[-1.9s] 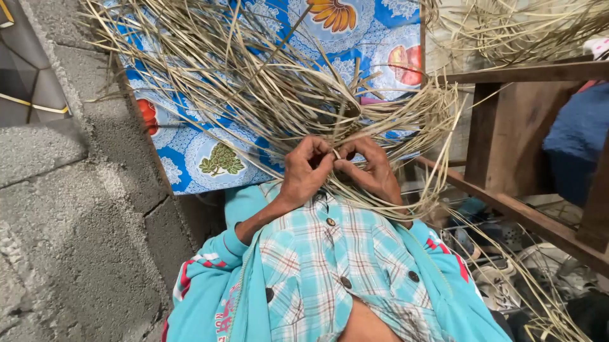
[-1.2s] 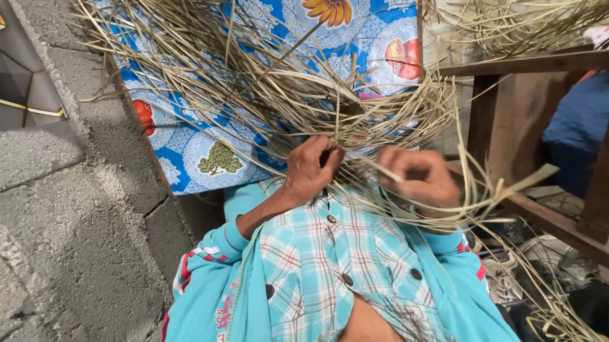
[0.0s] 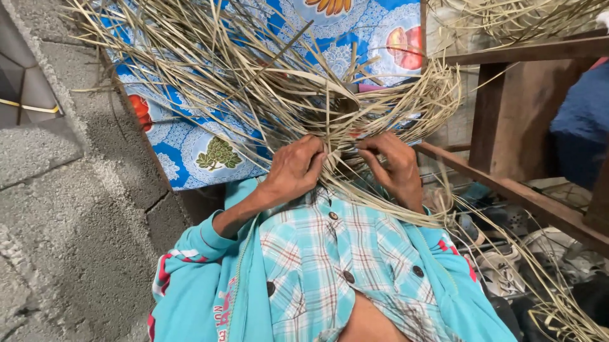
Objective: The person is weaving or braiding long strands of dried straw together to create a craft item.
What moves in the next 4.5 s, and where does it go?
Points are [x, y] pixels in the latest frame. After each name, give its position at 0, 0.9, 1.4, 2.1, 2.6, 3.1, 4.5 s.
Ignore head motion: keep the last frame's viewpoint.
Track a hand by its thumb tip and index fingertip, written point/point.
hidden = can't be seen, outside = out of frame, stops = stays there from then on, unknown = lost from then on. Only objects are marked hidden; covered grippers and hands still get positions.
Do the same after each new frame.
left hand: [325, 156]/[318, 159] [318, 157]/[323, 162] [326, 155]/[321, 154] [330, 154]/[326, 160] [330, 153]/[328, 153] [332, 156]/[328, 157] [337, 141]/[331, 157]
right hand: [359, 150]/[359, 145] [326, 167]/[329, 161] [338, 180]/[331, 164] [333, 149]/[339, 137] [336, 162]/[335, 161] [335, 148]/[334, 133] [358, 155]/[357, 153]

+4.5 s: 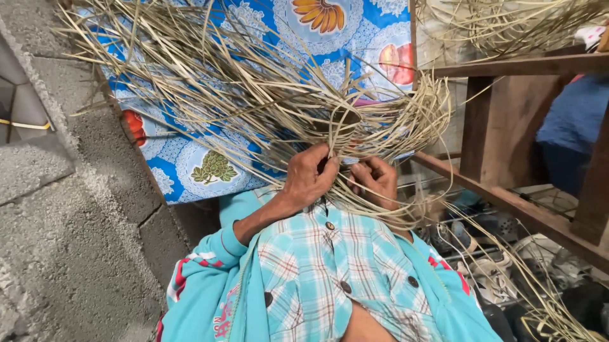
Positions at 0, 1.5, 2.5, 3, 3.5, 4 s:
left hand: [334, 154]/[329, 169] [336, 150]/[328, 169] [246, 114]/[196, 99] [333, 169]/[328, 168] [328, 166]/[323, 175] [323, 165]/[324, 173]
right hand: [355, 166]/[353, 164] [359, 163]/[353, 158] [448, 174]/[457, 131] [383, 173]/[381, 161] [371, 200]/[365, 190] [333, 179]/[331, 173]

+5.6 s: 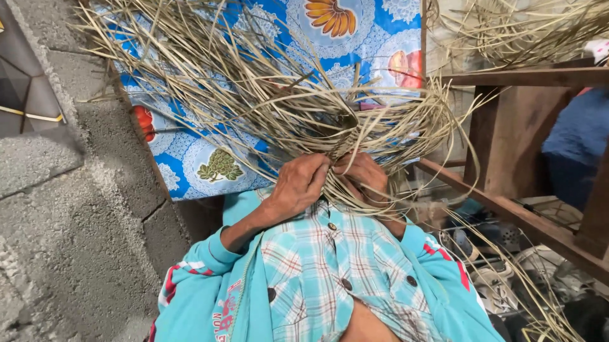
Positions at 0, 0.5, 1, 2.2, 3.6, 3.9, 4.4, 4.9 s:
left hand: [325, 164]/[330, 168] [329, 166]/[322, 172] [327, 152]/[328, 157] [336, 157]/[331, 152] [320, 162]/[319, 145] [333, 159]/[331, 150] [332, 153]/[331, 153] [334, 160]/[334, 162]
right hand: [344, 181]/[333, 170] [330, 160]/[332, 158] [336, 167]/[334, 163] [344, 162]/[335, 148] [332, 168]/[332, 162] [352, 197]/[354, 191] [370, 154]/[372, 139] [339, 190]/[346, 184]

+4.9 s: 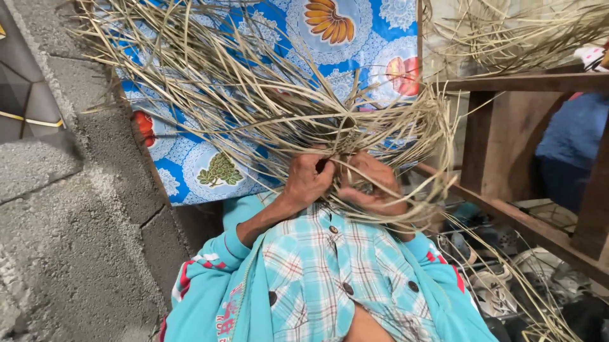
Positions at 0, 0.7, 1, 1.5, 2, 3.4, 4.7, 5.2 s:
left hand: [331, 164]/[331, 166] [254, 115]/[247, 107] [202, 116]/[149, 96] [327, 161]/[323, 163] [318, 164]/[321, 168] [327, 158]/[324, 168] [331, 167]/[330, 167] [334, 166]/[328, 169]
right hand: [336, 193]/[343, 187] [394, 204]/[381, 190] [365, 180]/[358, 175] [348, 189]/[349, 177] [324, 171]/[328, 155] [336, 179]/[335, 167] [354, 174]/[353, 161] [361, 181]/[361, 172]

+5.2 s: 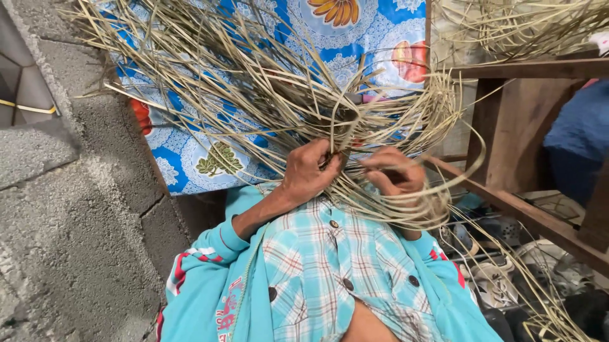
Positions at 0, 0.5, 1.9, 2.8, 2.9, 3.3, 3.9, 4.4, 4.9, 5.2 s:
left hand: [337, 155]/[331, 159] [276, 117]/[282, 126] [327, 151]/[333, 158] [336, 155]/[337, 160] [335, 153]/[336, 158] [341, 155]/[338, 161] [349, 143]/[342, 149] [331, 147]/[335, 144] [326, 138]/[325, 139] [335, 132]/[325, 146]
right hand: [365, 172]/[365, 162] [382, 179]/[378, 166] [339, 155]/[340, 138] [339, 163]/[342, 158] [345, 163]/[348, 157] [340, 149]/[348, 143] [349, 152]/[345, 143] [335, 145]/[331, 135] [328, 156]/[335, 152] [401, 194]/[398, 189]

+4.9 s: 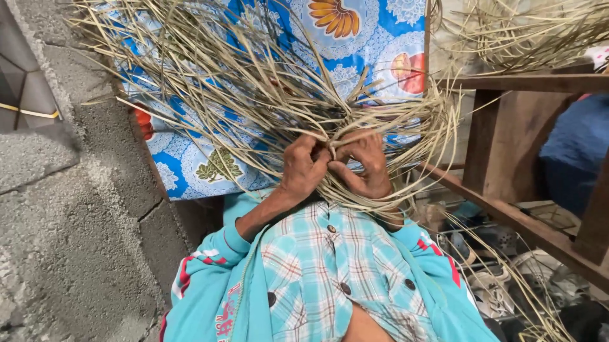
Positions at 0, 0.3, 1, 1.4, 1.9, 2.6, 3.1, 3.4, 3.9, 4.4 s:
partly woven straw piece with long loose strands: [333, 133] [338, 133] [344, 132] [342, 138] [338, 137] [334, 142] [338, 140] [342, 140] stops
left hand: [326, 145]/[325, 146] [335, 139]/[326, 153] [338, 151]/[332, 149] [333, 153]/[330, 157] [324, 159]/[328, 162] [331, 157]/[330, 155] [337, 162]/[337, 157] [336, 158]/[342, 161] [344, 165]/[346, 160] [343, 159]/[346, 154]
right hand: [328, 163]/[335, 159] [400, 202]/[397, 197] [379, 168]/[377, 149] [365, 182]/[363, 160] [336, 167]/[336, 157] [339, 172]/[338, 169] [342, 157]/[347, 151] [346, 171]/[345, 164] [353, 157]/[353, 156] [440, 228]/[401, 195]

